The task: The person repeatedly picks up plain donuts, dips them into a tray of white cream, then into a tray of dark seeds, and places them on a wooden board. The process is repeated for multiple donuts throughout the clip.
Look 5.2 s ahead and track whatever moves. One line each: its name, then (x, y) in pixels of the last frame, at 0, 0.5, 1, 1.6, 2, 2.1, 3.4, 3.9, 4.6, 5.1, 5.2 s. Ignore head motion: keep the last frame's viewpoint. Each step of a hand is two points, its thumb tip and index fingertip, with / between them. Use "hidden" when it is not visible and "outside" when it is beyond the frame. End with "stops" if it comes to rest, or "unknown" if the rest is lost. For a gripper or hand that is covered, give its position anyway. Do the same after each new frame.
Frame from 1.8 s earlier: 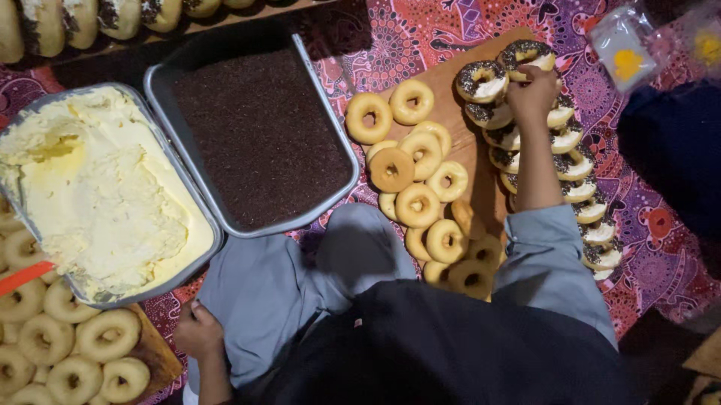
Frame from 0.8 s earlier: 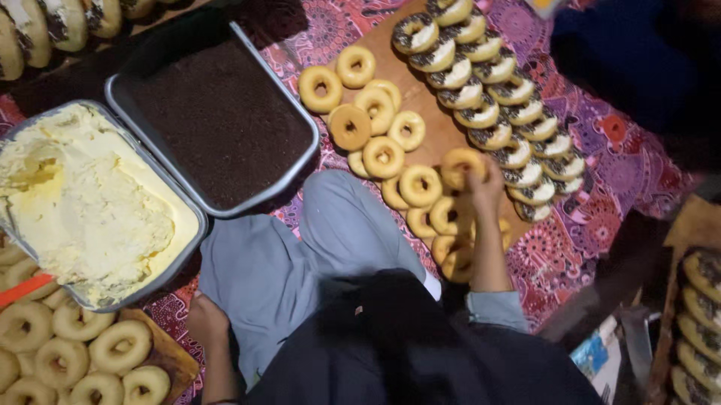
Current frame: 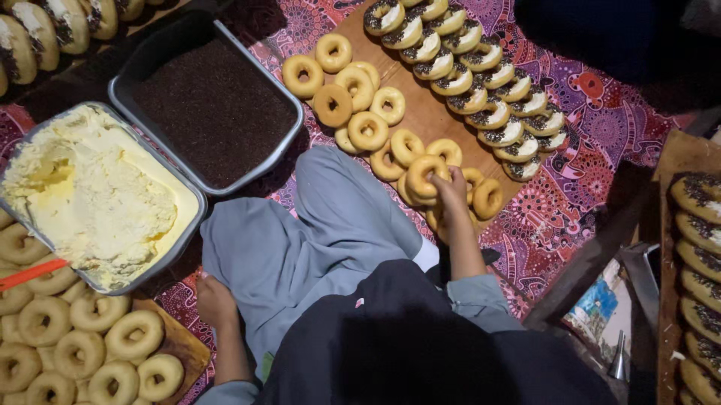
pale ring donut: (407, 147) (405, 149) (371, 132) (369, 138) stops
golden ring donut: (488, 198) (488, 198) (488, 198) (479, 179) (456, 164) (415, 171) (144, 289) (155, 271) (188, 242) (202, 253) (190, 245)
golden ring donut: (469, 185) (469, 185) (469, 185) (469, 185) (444, 175) (404, 185) (64, 228) (115, 295) (181, 244) (146, 238) (165, 267)
left hand: (205, 273)/(207, 277) (206, 274)/(204, 276) (204, 274)/(202, 273) (205, 275)/(202, 275) (246, 251)/(196, 249) (270, 247)/(217, 235) (111, 314)/(120, 283) (133, 286)/(150, 257) (168, 256)/(182, 229) (165, 263)/(180, 233) (162, 259)/(184, 230)
right hand: (427, 176)/(437, 169) (399, 162)/(413, 139) (374, 143)/(372, 133) (486, 174)/(497, 174) (449, 174)/(460, 162) (413, 182)/(415, 168) (100, 242)/(72, 238) (170, 279)/(129, 287) (214, 252)/(197, 234) (194, 253)/(169, 233) (220, 262)/(182, 260)

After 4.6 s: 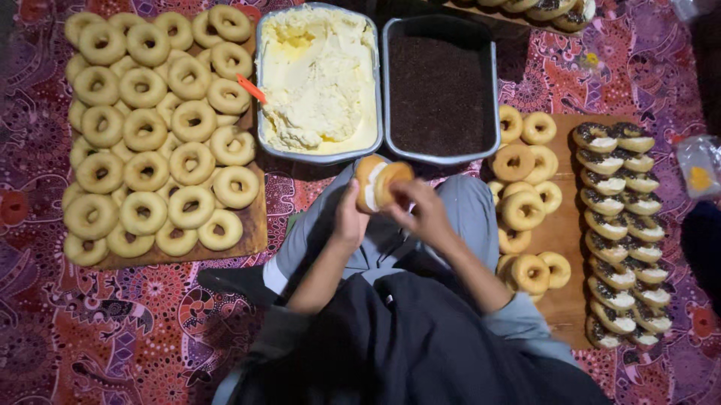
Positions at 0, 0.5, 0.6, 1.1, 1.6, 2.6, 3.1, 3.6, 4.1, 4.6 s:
golden ring donut: (370, 182) (371, 196) (369, 184) (363, 186) (376, 203) (384, 203) (385, 203) (385, 204) (405, 226) (451, 123)
golden ring donut: (393, 186) (399, 169) (384, 197) (423, 132) (449, 143) (569, 336) (572, 331) (574, 331) (574, 337) (574, 337)
left hand: (352, 180)/(371, 169) (345, 183)/(367, 171) (344, 178)/(372, 171) (335, 177)/(360, 172) (351, 195)/(375, 194) (359, 187)/(376, 187) (359, 189)/(375, 194) (357, 190)/(373, 195) (387, 203)/(401, 208) (375, 187)/(391, 188)
right hand: (390, 206)/(394, 185) (393, 199)/(396, 172) (398, 219)/(384, 197) (428, 137)/(427, 117) (463, 137)/(455, 133) (606, 352)/(598, 343) (552, 320)/(598, 341) (553, 319)/(604, 344) (508, 230)/(497, 216) (449, 126)/(449, 119)

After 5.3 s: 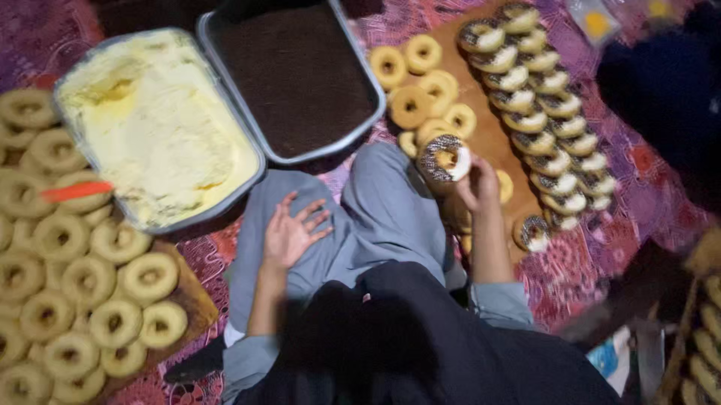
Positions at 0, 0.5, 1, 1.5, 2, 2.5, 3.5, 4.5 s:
golden-brown ring donut: (469, 204) (469, 204) (469, 204) (469, 204) (473, 203) (397, 191) (146, 151) (129, 198)
golden ring donut: (444, 159) (532, 215) stops
pale ring donut: (500, 187) (500, 187) (500, 187) (500, 187) (483, 192) (372, 227) (182, 228) (192, 234)
left hand: (277, 205)/(297, 195) (285, 201)/(305, 191) (288, 202)/(306, 192) (286, 205)/(305, 196) (287, 204)/(304, 195) (349, 236)/(349, 213) (201, 226)/(182, 232) (163, 249)/(169, 227)
right hand: (476, 155)/(464, 147) (554, 219)/(559, 212) (512, 230)/(551, 207) (512, 202)/(547, 188) (481, 196)/(504, 177) (392, 227)/(394, 195) (172, 165)/(155, 148) (159, 205)/(152, 198)

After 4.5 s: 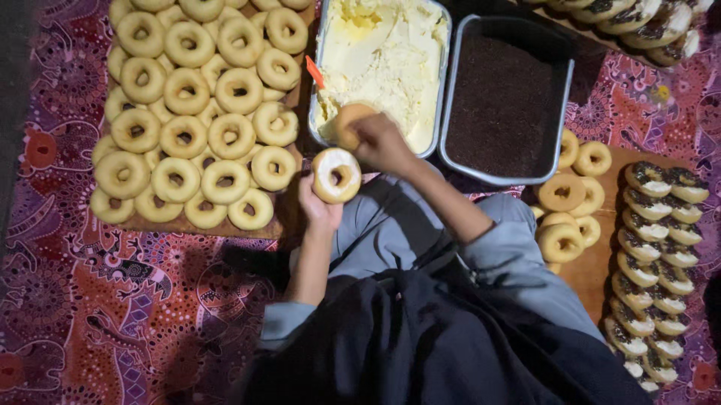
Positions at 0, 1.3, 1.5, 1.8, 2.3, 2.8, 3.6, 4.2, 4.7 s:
golden-brown ring donut: (354, 125) (430, 182) (511, 138) (499, 149) (577, 285) (597, 334) (591, 340) stops
pale ring donut: (336, 175) (397, 176) (413, 190) (419, 204) (414, 196) (449, 215) (488, 153) (588, 288) (586, 311)
left hand: (310, 171)/(325, 157) (379, 160)/(403, 156) (390, 170)/(415, 169) (398, 190)/(419, 190) (394, 180)/(419, 179) (437, 202)/(458, 200) (412, 199)/(431, 202) (412, 193)/(435, 198) (420, 199)/(440, 201)
right hand: (352, 141)/(351, 133) (439, 215)/(435, 181) (508, 145)/(511, 127) (494, 168)/(491, 154) (591, 307)/(597, 292) (616, 352)/(624, 347) (482, 158)/(485, 145) (608, 305)/(610, 296) (615, 335)/(622, 332)

